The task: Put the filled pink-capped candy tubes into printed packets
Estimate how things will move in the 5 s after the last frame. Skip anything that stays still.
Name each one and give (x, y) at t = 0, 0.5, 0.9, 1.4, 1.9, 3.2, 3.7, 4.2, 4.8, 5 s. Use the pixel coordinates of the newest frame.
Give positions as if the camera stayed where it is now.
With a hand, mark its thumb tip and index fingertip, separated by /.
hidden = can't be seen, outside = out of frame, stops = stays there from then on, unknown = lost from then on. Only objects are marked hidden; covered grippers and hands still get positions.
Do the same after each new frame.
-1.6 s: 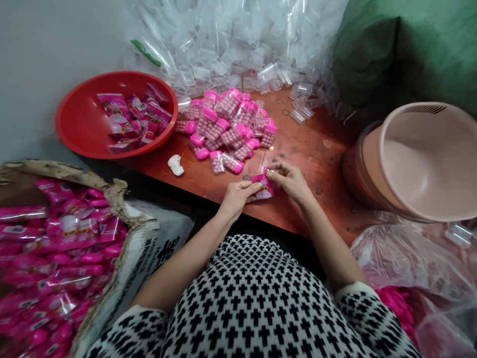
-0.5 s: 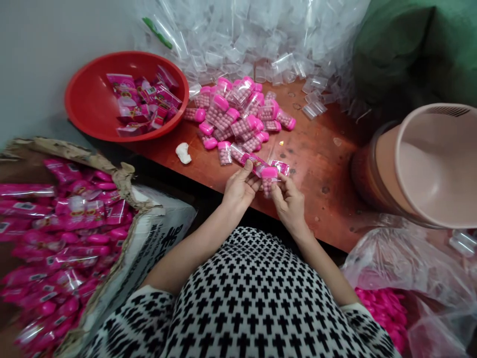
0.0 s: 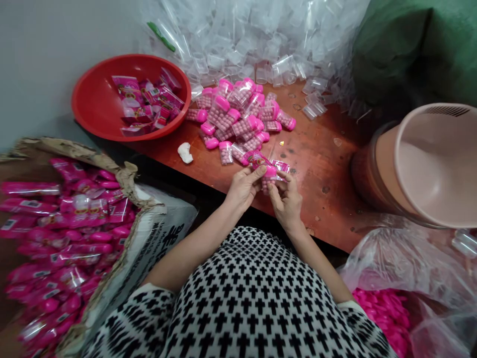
pink printed packet: (258, 162) (259, 157) (264, 159) (259, 157) (260, 163) (156, 156) hidden hidden hidden hidden
pink-capped candy tube: (269, 178) (266, 177) (268, 177) (265, 177) (261, 182) (172, 165) hidden hidden hidden hidden
pink printed packet: (281, 168) (281, 168) (281, 168) (281, 168) (281, 168) (281, 168) (281, 168) (291, 167) (259, 171) (249, 167)
left hand: (270, 166)/(265, 169) (268, 167)/(262, 173) (274, 170)/(269, 177) (268, 168)/(266, 170) (268, 177)/(264, 180) (163, 168)/(189, 169) (278, 178)/(279, 167) (283, 177)/(285, 167) (266, 173)/(259, 180) (252, 162)/(247, 172)
right hand: (269, 186)/(276, 173) (266, 185)/(274, 174) (269, 181)/(280, 173) (268, 186)/(274, 178) (265, 192)/(269, 184) (259, 183)/(261, 181) (304, 173)/(302, 179) (290, 168)/(296, 161) (289, 125)/(287, 115) (291, 125)/(283, 116)

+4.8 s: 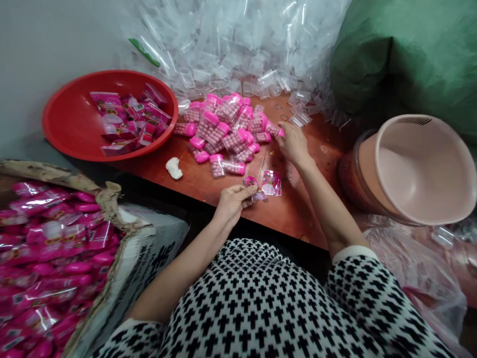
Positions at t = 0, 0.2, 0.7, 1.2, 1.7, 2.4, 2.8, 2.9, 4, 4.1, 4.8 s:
pink printed packet: (253, 187) (243, 184) (247, 176) (242, 175) (249, 176) (258, 173) (258, 180) (259, 180) hidden hidden hidden
pink-capped candy tube: (274, 130) (274, 129) (291, 149) (268, 190) (259, 194) (262, 191) (262, 191) (263, 193) hidden hidden hidden
pink printed packet: (271, 183) (271, 183) (271, 183) (271, 183) (271, 183) (271, 183) (271, 183) (271, 183) (271, 183) (278, 182) (256, 190)
left hand: (260, 186)/(253, 192) (245, 176)/(241, 185) (247, 170)/(243, 177) (241, 169)/(241, 174) (256, 174)/(252, 179) (269, 185)/(263, 193) (267, 188)/(265, 191) (269, 191)/(267, 191) (271, 185)/(271, 181) (271, 184)/(272, 180) (265, 186)/(259, 192)
right hand: (278, 136)/(275, 126) (280, 136)/(272, 127) (286, 151)/(293, 151) (265, 195)/(268, 189) (257, 195)/(261, 196) (258, 195)/(263, 193) (265, 197)/(269, 190) (265, 197)/(270, 191) (295, 177)/(293, 185) (291, 177)/(291, 179) (267, 147)/(261, 140)

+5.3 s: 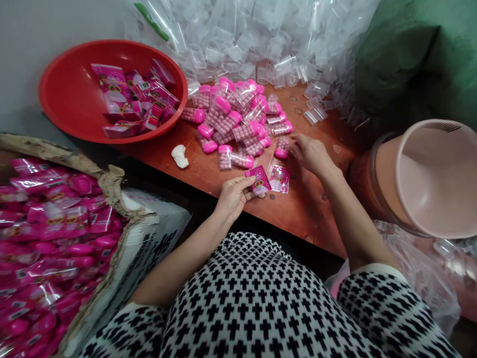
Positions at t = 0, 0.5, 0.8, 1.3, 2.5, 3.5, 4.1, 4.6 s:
pink-capped candy tube: (282, 148) (292, 159) (272, 187) (269, 186) (270, 193) hidden hidden hidden
pink printed packet: (279, 179) (279, 179) (279, 179) (279, 179) (279, 179) (279, 179) (279, 179) (291, 179)
left hand: (259, 175)/(257, 182) (248, 164)/(245, 170) (249, 163)/(248, 169) (264, 169)/(256, 169) (278, 187)/(270, 193) (191, 161)/(165, 141) (272, 185)/(272, 171) (282, 185)/(284, 176)
right hand: (291, 146)/(289, 140) (288, 170)/(296, 161) (264, 199)/(276, 193) (259, 196)/(274, 190) (263, 198)/(275, 194) (283, 183)/(283, 188) (304, 179)/(303, 184) (292, 177)/(297, 171)

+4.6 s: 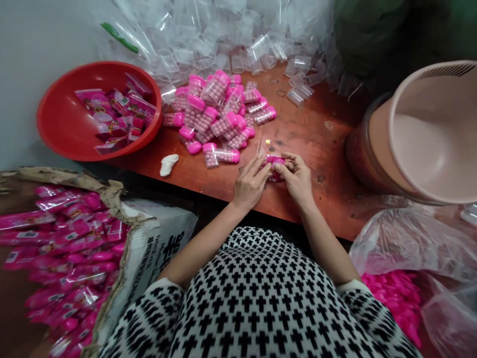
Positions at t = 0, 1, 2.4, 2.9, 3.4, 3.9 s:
pink printed packet: (274, 165) (229, 161) (239, 159) (251, 156) (244, 157) (99, 190)
pink-capped candy tube: (265, 115) (275, 113) (259, 179) (259, 181) (256, 176) (129, 192)
left hand: (270, 174)/(272, 163) (234, 161)/(232, 163) (259, 169)/(257, 172) (263, 170)/(261, 175) (261, 169)/(259, 172) (111, 195)/(153, 176)
right hand: (276, 164)/(283, 156) (270, 121)/(277, 113) (255, 184)/(261, 182) (255, 183)/(261, 181) (262, 186)/(265, 176) (244, 172)/(250, 171)

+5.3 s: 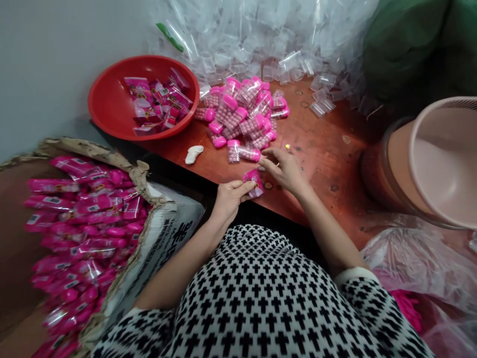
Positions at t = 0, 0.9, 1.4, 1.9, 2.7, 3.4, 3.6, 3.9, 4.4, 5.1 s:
pink printed packet: (253, 183) (228, 176) (232, 167) (245, 157) (253, 151) (255, 154) (257, 155) (257, 154) (256, 158) (258, 159)
pink-capped candy tube: (249, 154) (259, 156) (252, 180) (259, 178) (261, 177) (261, 178) (262, 178) (262, 177) (260, 180) (264, 179)
left hand: (259, 182)/(255, 187) (225, 169)/(225, 173) (229, 161)/(230, 165) (253, 161)/(248, 162) (264, 163)/(260, 168) (268, 166)/(266, 172) (272, 168)/(264, 173) (268, 164)/(265, 175) (267, 167)/(264, 175) (261, 167)/(263, 175)
right hand: (257, 161)/(259, 155) (251, 162)/(266, 153) (255, 183)/(255, 177) (260, 182)/(260, 176) (263, 180)/(263, 175) (264, 180)/(265, 177) (265, 180)/(266, 177) (266, 179)/(267, 177) (264, 183)/(268, 182) (267, 185)/(270, 183)

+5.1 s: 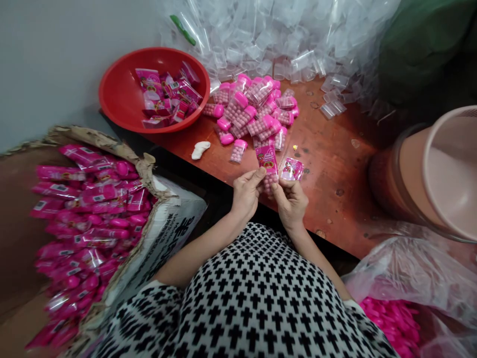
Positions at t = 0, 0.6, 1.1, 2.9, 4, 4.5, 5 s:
pink printed packet: (266, 158) (260, 162) (255, 165) hidden hidden hidden hidden
pink-capped candy tube: (271, 179) (266, 181) (261, 180) hidden hidden hidden hidden
left hand: (269, 167)/(270, 175) (270, 167)/(268, 176) (268, 172)/(266, 180) (89, 266)/(75, 260) unknown
right hand: (273, 185)/(276, 183) (271, 181)/(273, 181) (269, 185)/(270, 180) (230, 185)/(238, 191) (233, 189)/(241, 193) (232, 191)/(237, 195) (226, 189)/(230, 195)

